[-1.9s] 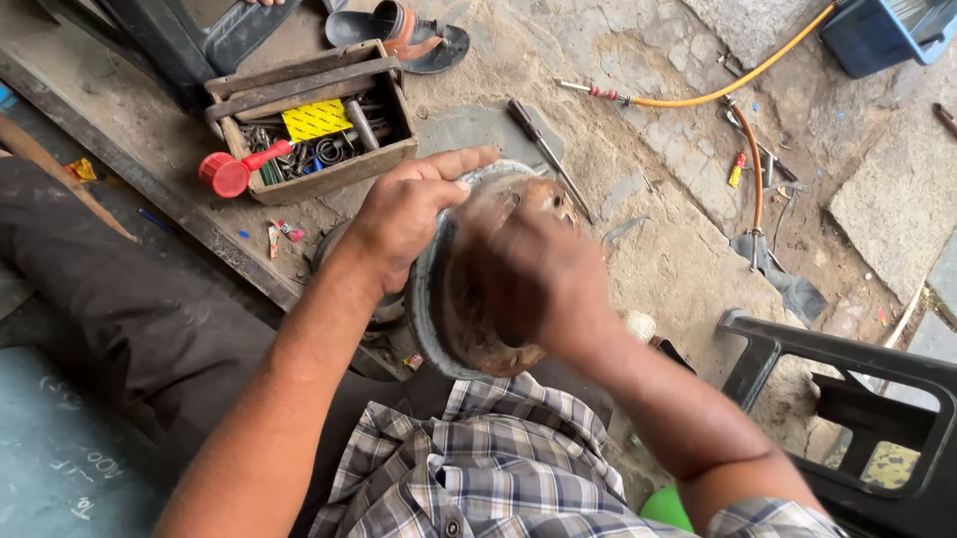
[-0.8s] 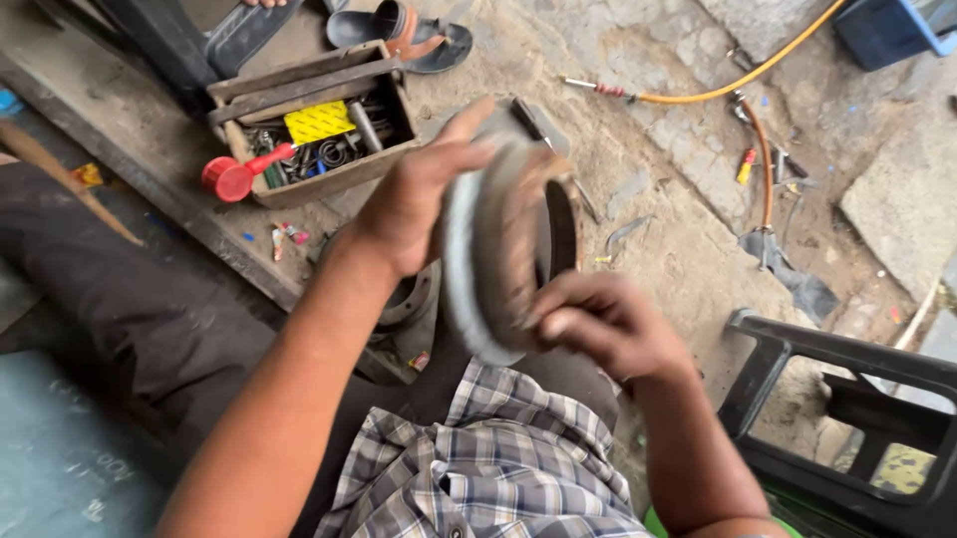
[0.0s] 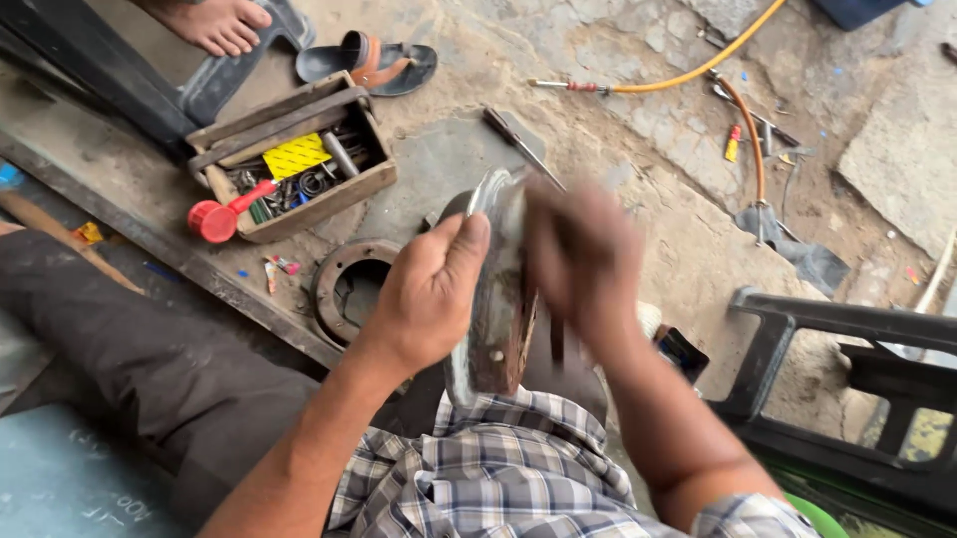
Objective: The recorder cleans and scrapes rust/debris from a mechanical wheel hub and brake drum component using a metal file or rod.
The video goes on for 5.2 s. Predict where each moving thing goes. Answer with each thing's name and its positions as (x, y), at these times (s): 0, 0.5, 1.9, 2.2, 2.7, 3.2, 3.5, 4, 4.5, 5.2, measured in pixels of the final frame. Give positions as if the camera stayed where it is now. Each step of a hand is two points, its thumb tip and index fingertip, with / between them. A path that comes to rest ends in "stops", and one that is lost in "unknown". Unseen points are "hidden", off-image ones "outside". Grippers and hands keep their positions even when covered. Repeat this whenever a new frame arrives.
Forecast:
rusty metal wheel rim half: (493, 291) (488, 293) (459, 270) (457, 276) (478, 252) (480, 256) (487, 264) (495, 280) (486, 286) (473, 267)
brown rod-like sandpaper roll: (558, 336) (559, 369) (523, 382) (548, 384) (582, 387) (596, 353) (549, 392) (560, 279) (543, 300) (572, 374)
left hand: (479, 219)/(485, 260) (471, 233)/(470, 270) (414, 185)/(426, 239) (419, 195)/(416, 246) (434, 134)/(472, 186) (487, 180)/(498, 208) (495, 185)/(515, 221) (476, 202)/(499, 235) (463, 201)/(498, 215) (431, 178)/(460, 204)
right hand: (530, 198)/(526, 188) (515, 201)/(508, 208) (481, 243)/(469, 231) (469, 262)/(456, 234) (525, 308)/(507, 299) (548, 223)/(534, 226) (534, 230)/(527, 241) (590, 152)/(584, 152) (533, 157)/(534, 166) (508, 281)/(497, 274)

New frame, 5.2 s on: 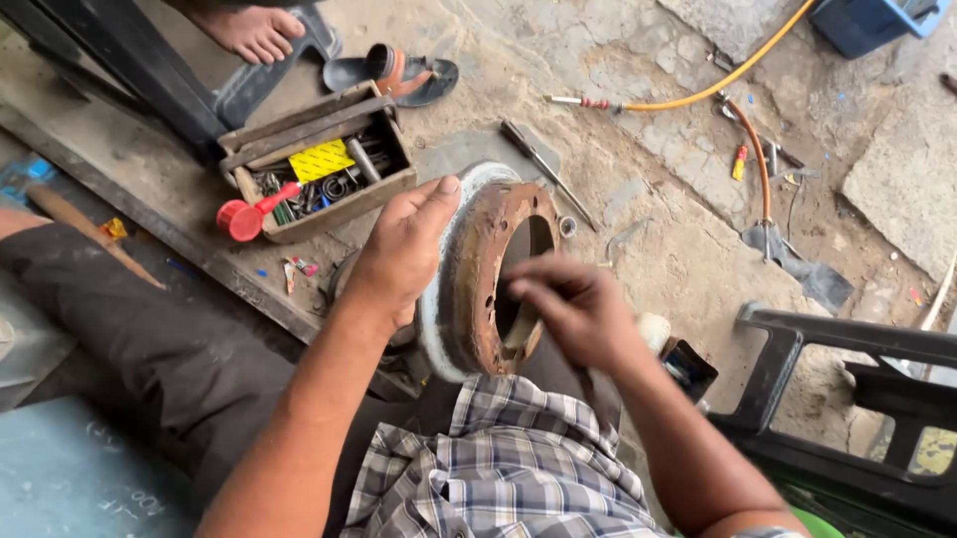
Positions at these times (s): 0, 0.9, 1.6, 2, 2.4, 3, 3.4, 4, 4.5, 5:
rusty metal wheel rim half: (487, 272) (489, 270) (487, 270) (487, 271) (487, 270) (486, 271) (488, 263) (509, 283) (487, 264) (484, 272)
brown rod-like sandpaper roll: (583, 381) hidden hidden (569, 389) (565, 382) (564, 382) (627, 395) (622, 391) (555, 390) (538, 384)
left hand: (449, 182)/(475, 210) (454, 179)/(490, 193) (452, 180)/(487, 192) (451, 179)/(486, 194) (455, 183)/(490, 195) (456, 183)/(490, 192) (454, 172)/(490, 181) (518, 230)/(520, 182) (485, 201)/(497, 159) (487, 210)/(493, 164)
right hand: (521, 286)/(509, 280) (503, 329)/(500, 311) (511, 337)/(503, 325) (499, 304)/(500, 289) (503, 285)/(499, 286) (509, 281)/(499, 288) (510, 336)/(507, 330) (545, 301)/(536, 295) (537, 312)/(522, 282) (519, 288)/(511, 290)

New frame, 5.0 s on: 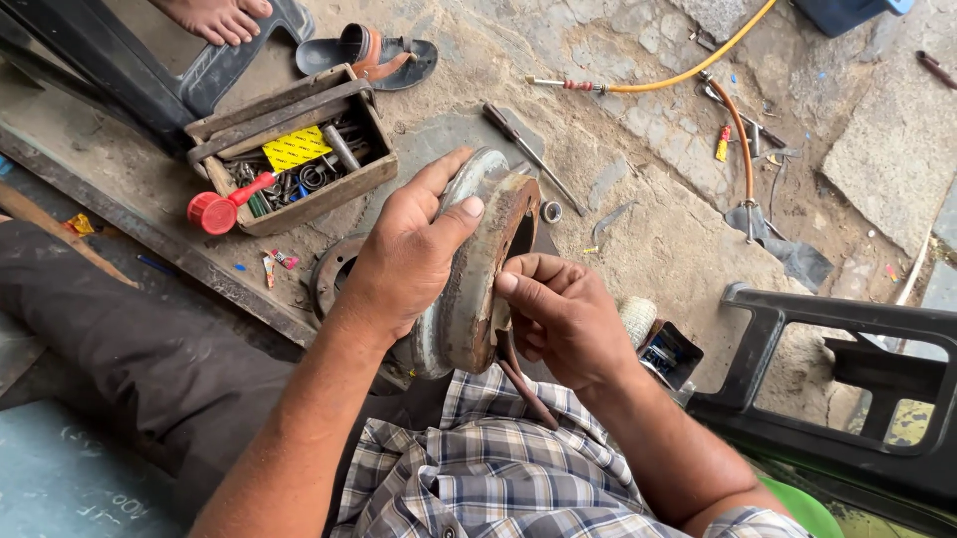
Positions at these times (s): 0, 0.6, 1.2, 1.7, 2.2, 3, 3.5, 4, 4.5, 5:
left hand: (474, 201)/(479, 154) (460, 192)/(473, 149) (451, 185)/(464, 148) (453, 192)/(471, 152) (456, 189)/(471, 149) (459, 193)/(473, 150) (454, 194)/(469, 153) (455, 196)/(469, 153) (431, 162)/(464, 149) (433, 161)/(468, 153)
right hand: (508, 280)/(501, 283) (519, 292)/(513, 284) (486, 320)/(483, 321) (486, 306)/(488, 298) (477, 321)/(487, 311) (477, 320)/(485, 302) (494, 274)/(497, 257) (486, 266)/(486, 249) (501, 271)/(494, 244) (495, 281)/(467, 265)

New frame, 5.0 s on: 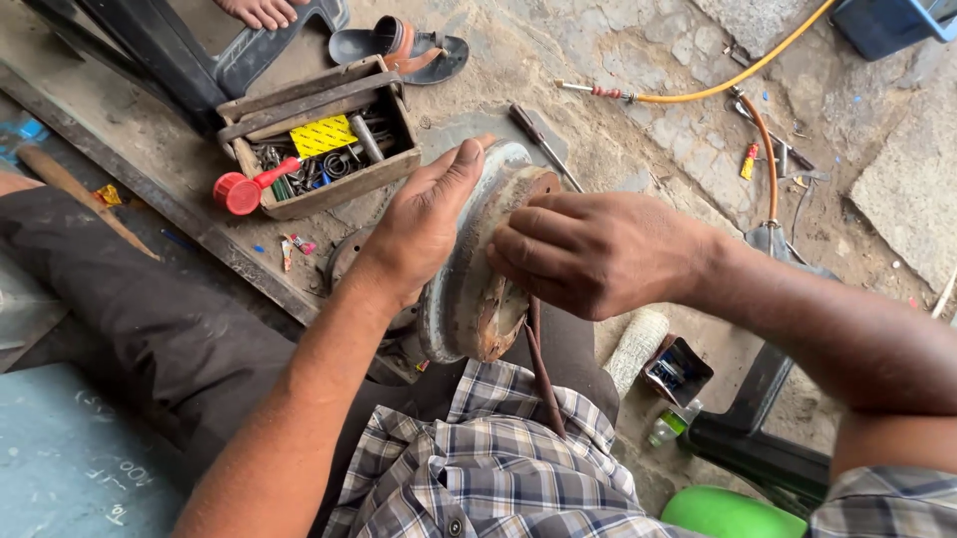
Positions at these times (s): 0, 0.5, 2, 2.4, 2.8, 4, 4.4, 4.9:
rusty metal wheel rim half: (481, 257) (478, 259) (481, 268) (483, 269) (470, 250) (453, 258) (454, 254) (482, 270)
brown rod-like sandpaper roll: (540, 369) (540, 369) (540, 369) (540, 369) (566, 376) (514, 227) (464, 195) (479, 243)
left hand: (465, 147)/(498, 141) (466, 155)/(495, 146) (478, 182)/(502, 159) (468, 180)/(501, 160) (417, 154)/(457, 141) (394, 144)/(450, 148) (385, 141)/(464, 147) (438, 180)/(494, 165)
right hand: (520, 270)/(494, 252) (518, 274)/(495, 260) (519, 266)/(504, 246) (525, 228)/(516, 229) (541, 356)/(546, 337) (509, 188)/(502, 150) (494, 214)/(472, 173) (529, 261)/(495, 234)

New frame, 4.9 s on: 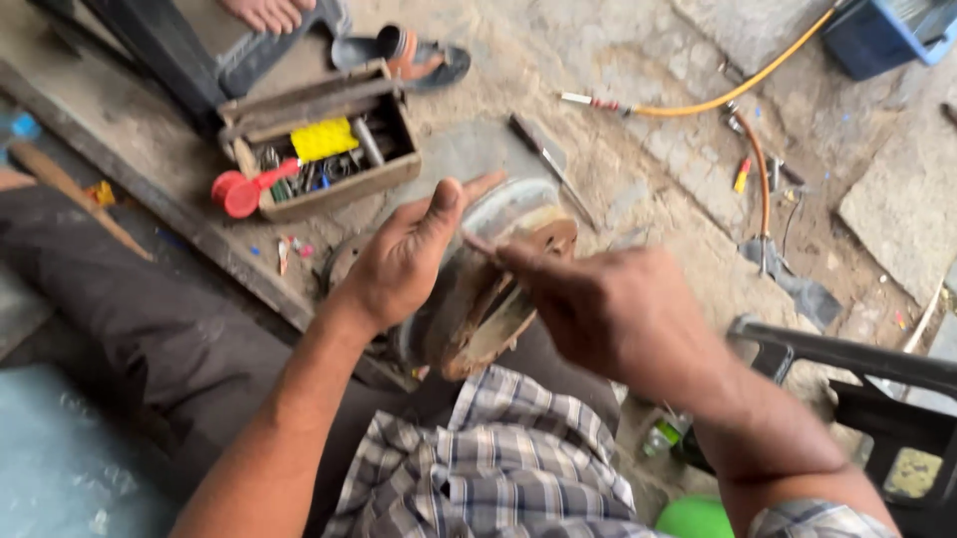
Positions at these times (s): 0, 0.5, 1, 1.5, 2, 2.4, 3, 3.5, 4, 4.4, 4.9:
rusty metal wheel rim half: (481, 281) (503, 262) (485, 269) (501, 264) (381, 220) (323, 271) (371, 236) (342, 276) (340, 281) (333, 280) (325, 268)
brown rod-like sandpaper roll: (493, 257) (507, 368) (521, 284) (483, 343) hidden hidden hidden hidden hidden hidden hidden
long flat screwdriver: (553, 169) (553, 169) (553, 169) (553, 169) (553, 169) (613, 96) (546, 151) (689, 262) (307, 346) (323, 363) (400, 351)
left hand: (445, 191)/(495, 178) (486, 134)/(514, 123) (476, 236)/(498, 254) (463, 212)/(493, 232) (335, 201)/(371, 177) (309, 269)/(324, 264) (350, 247)/(396, 259) (283, 257)/(346, 237) (276, 247)/(337, 227) (269, 250)/(325, 223) (264, 244)/(319, 224)
right hand: (528, 273)/(496, 246) (518, 372)/(508, 372) (552, 247)/(523, 226) (513, 342)/(496, 330) (591, 279)/(583, 275) (595, 231)/(601, 220) (637, 180)/(630, 184) (773, 162)/(751, 212) (483, 287)/(473, 278) (409, 309)/(401, 296) (428, 279)/(434, 308)

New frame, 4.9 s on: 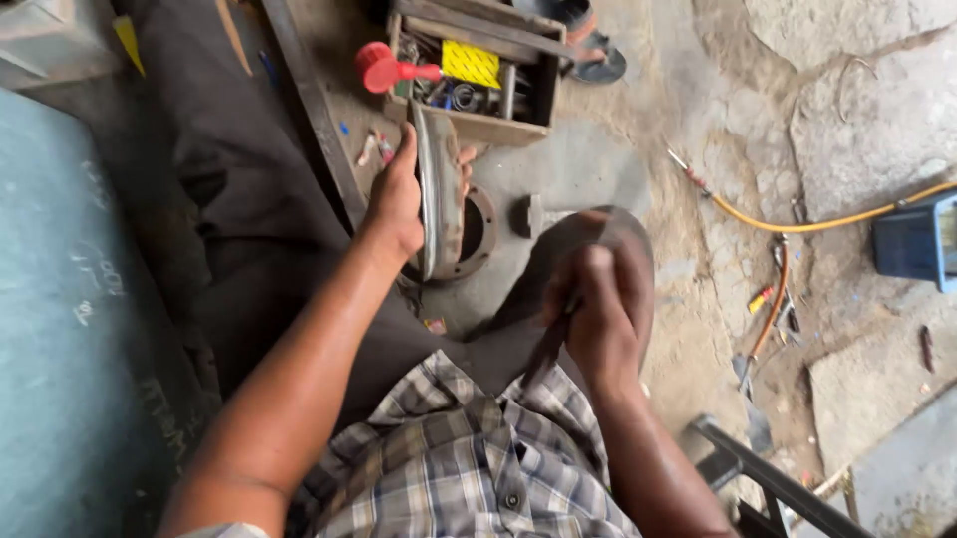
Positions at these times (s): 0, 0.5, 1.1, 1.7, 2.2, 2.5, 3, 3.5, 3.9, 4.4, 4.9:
rusty metal wheel rim half: (437, 191) (432, 215) (429, 198) (427, 197) (437, 200) (451, 206) (448, 200) (463, 201) (467, 212) (479, 224) (461, 202)
long flat screwdriver: (576, 299) (678, 323) (542, 289) (671, 349) (537, 344) (603, 250) (782, 382) (553, 321) (560, 338) (536, 308) (650, 360)
left hand: (404, 139)/(453, 151) (395, 144)/(446, 155) (409, 161)/(449, 153) (425, 161)/(456, 166) (433, 167)/(464, 169) (426, 137)/(471, 151) (453, 176)/(492, 177) (456, 170)/(497, 173) (455, 175)/(502, 180) (482, 151)/(509, 166) (479, 175)/(506, 178)
right hand: (571, 252)/(545, 279) (553, 285)/(520, 292) (556, 266)/(526, 279) (643, 330)/(591, 320) (548, 297)/(529, 298) (591, 268)/(561, 280) (678, 357)/(645, 336) (558, 317)/(534, 309) (577, 318)/(540, 321) (535, 304)/(504, 329) (652, 301)/(617, 297)

